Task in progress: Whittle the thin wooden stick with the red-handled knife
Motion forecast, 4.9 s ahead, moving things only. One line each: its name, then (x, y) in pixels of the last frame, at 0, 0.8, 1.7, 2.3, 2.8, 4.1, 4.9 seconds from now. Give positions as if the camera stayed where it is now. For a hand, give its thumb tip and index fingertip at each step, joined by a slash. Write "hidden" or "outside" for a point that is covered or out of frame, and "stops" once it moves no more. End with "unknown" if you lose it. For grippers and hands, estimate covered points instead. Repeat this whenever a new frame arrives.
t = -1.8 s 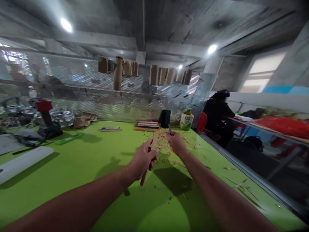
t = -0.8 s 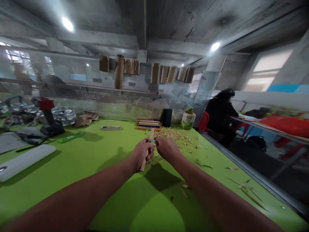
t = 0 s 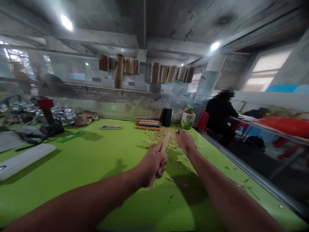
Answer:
thin wooden stick: (161, 155) (162, 155) (171, 165) (150, 147) (171, 165) (142, 132) (150, 137)
red-handled utility knife: (179, 133) (178, 133) (167, 137) (159, 140) hidden (163, 146) (161, 138)
left hand: (166, 159)/(165, 147) (167, 158)/(166, 147) (171, 162)/(171, 150) (155, 145)/(157, 141) (171, 161)/(174, 158) (150, 136)/(149, 135) (151, 141)/(152, 142)
right hand: (176, 133)/(175, 134) (176, 133)/(175, 135) (178, 134)/(178, 137) (159, 140)/(158, 143) (175, 135)/(173, 137) (153, 144)/(155, 147) (156, 138)/(159, 141)

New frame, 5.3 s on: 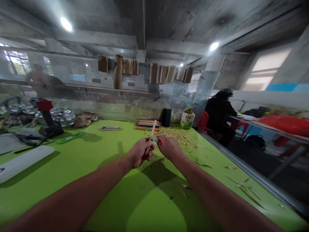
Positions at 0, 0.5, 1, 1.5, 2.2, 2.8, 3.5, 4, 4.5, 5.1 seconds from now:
thin wooden stick: (152, 139) (151, 139) (159, 145) (159, 146) (150, 136) (152, 141) (153, 143) (151, 141) (152, 144) (154, 143)
red-handled utility knife: (159, 142) (158, 141) (164, 140) (171, 138) (157, 144) (159, 139) (174, 131) (158, 141) (173, 132) (161, 136)
left hand: (154, 143)/(152, 143) (155, 145)/(153, 144) (161, 153)/(161, 147) (162, 155)/(159, 149) (151, 145)/(154, 135) (154, 148)/(155, 138) (156, 151)/(155, 139) (155, 147)/(155, 139) (155, 146)/(156, 139) (157, 151)/(159, 143)

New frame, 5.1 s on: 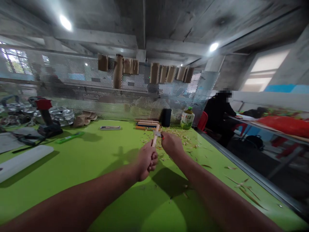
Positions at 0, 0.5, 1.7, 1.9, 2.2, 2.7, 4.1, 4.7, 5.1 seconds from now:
thin wooden stick: (154, 143) (152, 142) (150, 137) (151, 137) (152, 138) (159, 143) (151, 142) (160, 148) (150, 140)
red-handled utility knife: (162, 136) (161, 140) (161, 139) (157, 142) (158, 141) (179, 132) (168, 135) (170, 132) (160, 140)
left hand: (158, 151)/(159, 143) (157, 148)/(155, 140) (152, 143)/(154, 142) (152, 144)/(154, 145) (155, 144)/(156, 143) (161, 151)/(162, 144) (152, 147)/(155, 143) (162, 154)/(164, 149) (153, 146)/(154, 141)
right hand: (164, 137)/(163, 138) (162, 141)/(159, 140) (160, 140)/(157, 139) (158, 142)/(157, 144) (160, 141)/(159, 143) (179, 134)/(176, 134) (169, 137)/(166, 135) (170, 135)/(167, 135) (161, 141)/(158, 138)

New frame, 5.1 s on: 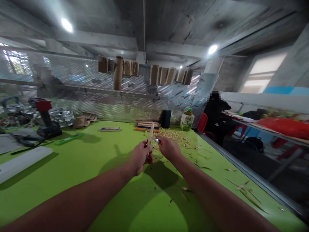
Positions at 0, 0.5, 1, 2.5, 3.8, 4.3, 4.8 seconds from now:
thin wooden stick: (150, 141) (159, 151) (151, 142) (157, 147) (152, 142) (151, 146) (152, 143)
red-handled utility knife: (159, 141) (169, 133) (157, 142) (179, 133) (160, 140) (173, 134) (158, 141)
left hand: (152, 148)/(153, 143) (161, 156)/(163, 152) (154, 146)/(155, 144) (160, 155)/(159, 145) (155, 146)/(157, 141) (153, 147)/(156, 145) (154, 144)/(155, 146)
right hand: (161, 142)/(157, 140) (170, 136)/(167, 134) (158, 142)/(157, 143) (178, 135)/(175, 134) (160, 140)/(158, 139) (172, 135)/(170, 134) (159, 141)/(158, 142)

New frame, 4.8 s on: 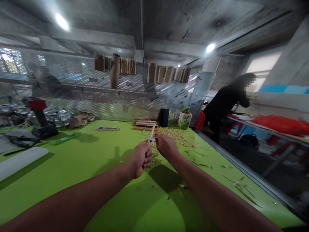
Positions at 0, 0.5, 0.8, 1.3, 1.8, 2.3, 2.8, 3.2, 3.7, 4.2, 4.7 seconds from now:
thin wooden stick: (150, 141) (155, 145) (148, 140) (156, 146) (150, 141) (165, 153) (149, 140) (165, 155) (149, 140) (159, 148) (149, 141)
red-handled utility knife: (156, 139) (175, 133) (155, 140) (176, 133) (157, 138) (178, 133) (158, 138) (174, 133) (155, 140) (171, 132) (155, 140)
left hand: (152, 142)/(153, 144) (155, 150)/(158, 145) (151, 145)/(153, 142) (159, 153)/(158, 143) (152, 146)/(154, 141) (162, 156)/(165, 148) (152, 145)/(153, 142) (162, 156)/(164, 149) (152, 144)/(152, 144) (160, 152)/(161, 151) (151, 144)/(152, 145)
right hand: (157, 139)/(156, 141) (174, 134)/(172, 134) (156, 141)/(154, 141) (175, 134)/(173, 133) (158, 138)/(157, 137) (177, 133)/(175, 133) (159, 138)/(157, 137) (173, 134)/(171, 134) (157, 141)/(155, 140) (172, 134)/(169, 133) (156, 141)/(155, 142)

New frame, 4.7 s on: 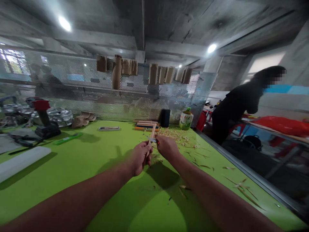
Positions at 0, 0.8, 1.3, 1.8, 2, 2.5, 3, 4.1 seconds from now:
thin wooden stick: (151, 141) (153, 147) (150, 140) (164, 154) (154, 146) (151, 140) (160, 150) (155, 141)
red-handled utility knife: (156, 140) (171, 134) (155, 143) (175, 133) (170, 134) (156, 142) (179, 132) (172, 134)
left hand: (153, 145)/(153, 146) (156, 150)/(157, 149) (154, 147)/(153, 144) (164, 159)/(165, 155) (156, 150)/(157, 149) (152, 145)/(152, 146) (163, 156)/(163, 148) (156, 147)/(158, 141)
right hand: (157, 142)/(156, 143) (170, 136)/(168, 133) (155, 142)/(154, 143) (175, 136)/(173, 135) (170, 136)/(167, 134) (156, 142)/(155, 143) (177, 134)/(176, 134) (172, 135)/(170, 134)

